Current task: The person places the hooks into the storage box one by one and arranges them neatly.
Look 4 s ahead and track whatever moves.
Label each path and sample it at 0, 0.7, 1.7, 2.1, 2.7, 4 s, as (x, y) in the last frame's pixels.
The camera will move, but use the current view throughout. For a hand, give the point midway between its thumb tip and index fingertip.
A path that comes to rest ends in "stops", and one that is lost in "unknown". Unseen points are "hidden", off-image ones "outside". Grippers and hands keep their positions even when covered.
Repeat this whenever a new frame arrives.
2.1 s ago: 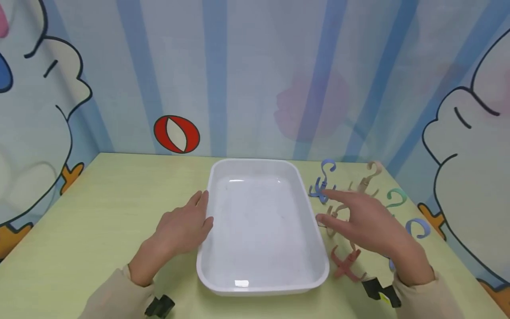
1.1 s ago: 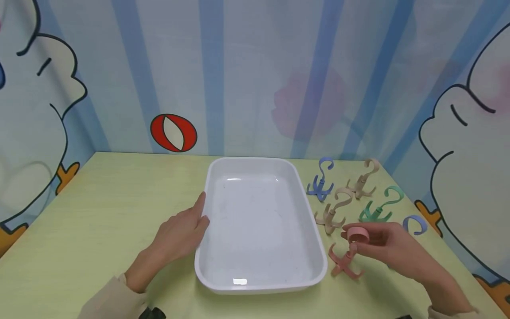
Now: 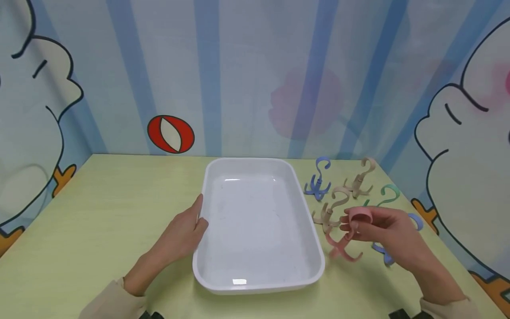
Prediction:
pink plastic claw hook: (345, 240) (328, 218) (285, 192) (274, 191) (261, 189) (241, 185)
right hand: (339, 215) (323, 194) (279, 170) (269, 168) (257, 166) (237, 164)

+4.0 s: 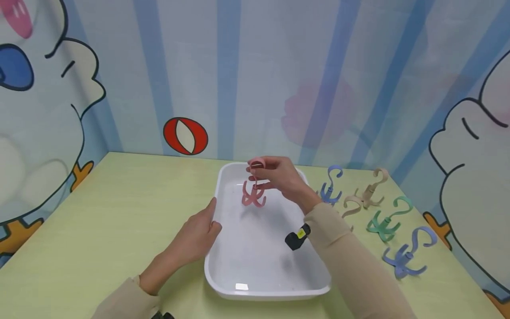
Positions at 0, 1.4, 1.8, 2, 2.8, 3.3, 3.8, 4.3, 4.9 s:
pink plastic claw hook: (254, 189) (241, 183) stops
right hand: (250, 168) (236, 164) (235, 163) (234, 163) (232, 165) (244, 159) (258, 159) (278, 168) (311, 179)

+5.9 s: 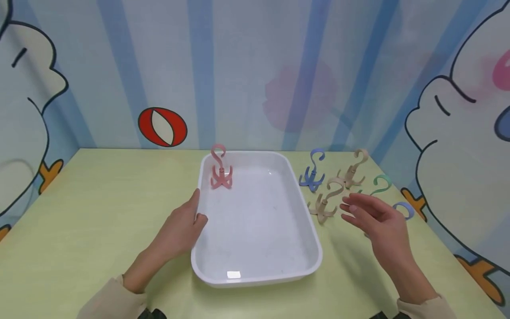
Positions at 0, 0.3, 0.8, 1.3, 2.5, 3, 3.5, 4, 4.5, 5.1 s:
blue plastic claw hook: (389, 229) (389, 229) (389, 229) (389, 229) (388, 231) (386, 230) (383, 227) (374, 225) (360, 216) (335, 194)
right hand: (340, 198) (351, 204) (369, 206) (398, 206) (385, 206) (377, 204) (374, 199) (365, 194) (353, 188) (327, 170)

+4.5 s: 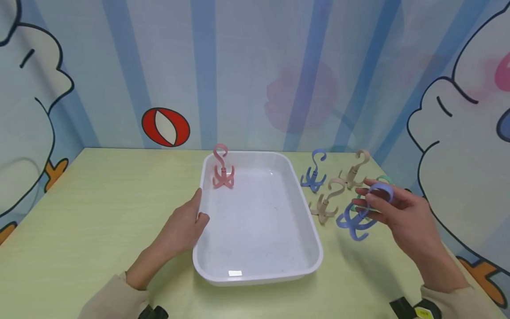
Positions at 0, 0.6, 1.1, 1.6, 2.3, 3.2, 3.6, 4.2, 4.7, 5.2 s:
blue plastic claw hook: (361, 215) (336, 194) (313, 186) (301, 183) (287, 178) (273, 172) (269, 171) (267, 171) stops
right hand: (354, 188) (328, 170) (307, 161) (295, 158) (283, 154) (269, 149) (265, 149) (263, 150) (259, 153) (258, 153)

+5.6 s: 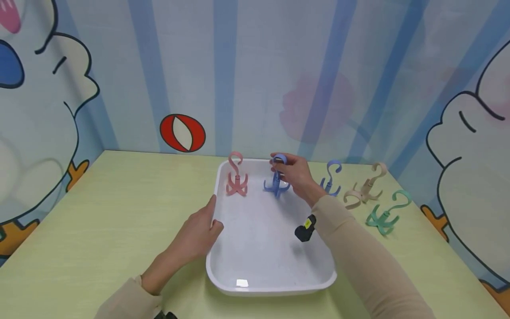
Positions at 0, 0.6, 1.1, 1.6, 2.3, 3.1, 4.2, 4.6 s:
right hand: (271, 160) (275, 159) (282, 153) (286, 154) (294, 157) (307, 162) (328, 176) (340, 177)

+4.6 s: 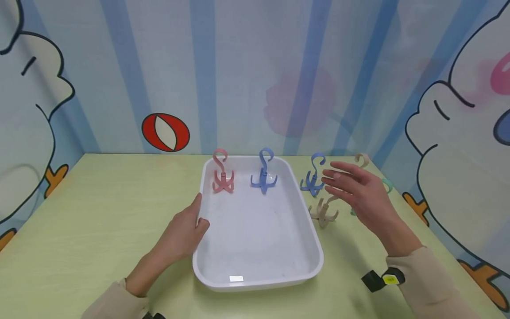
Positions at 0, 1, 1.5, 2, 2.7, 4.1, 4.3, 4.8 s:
right hand: (323, 169) (346, 167) (341, 173) (333, 176) (324, 184) (322, 184) (324, 183) (324, 176)

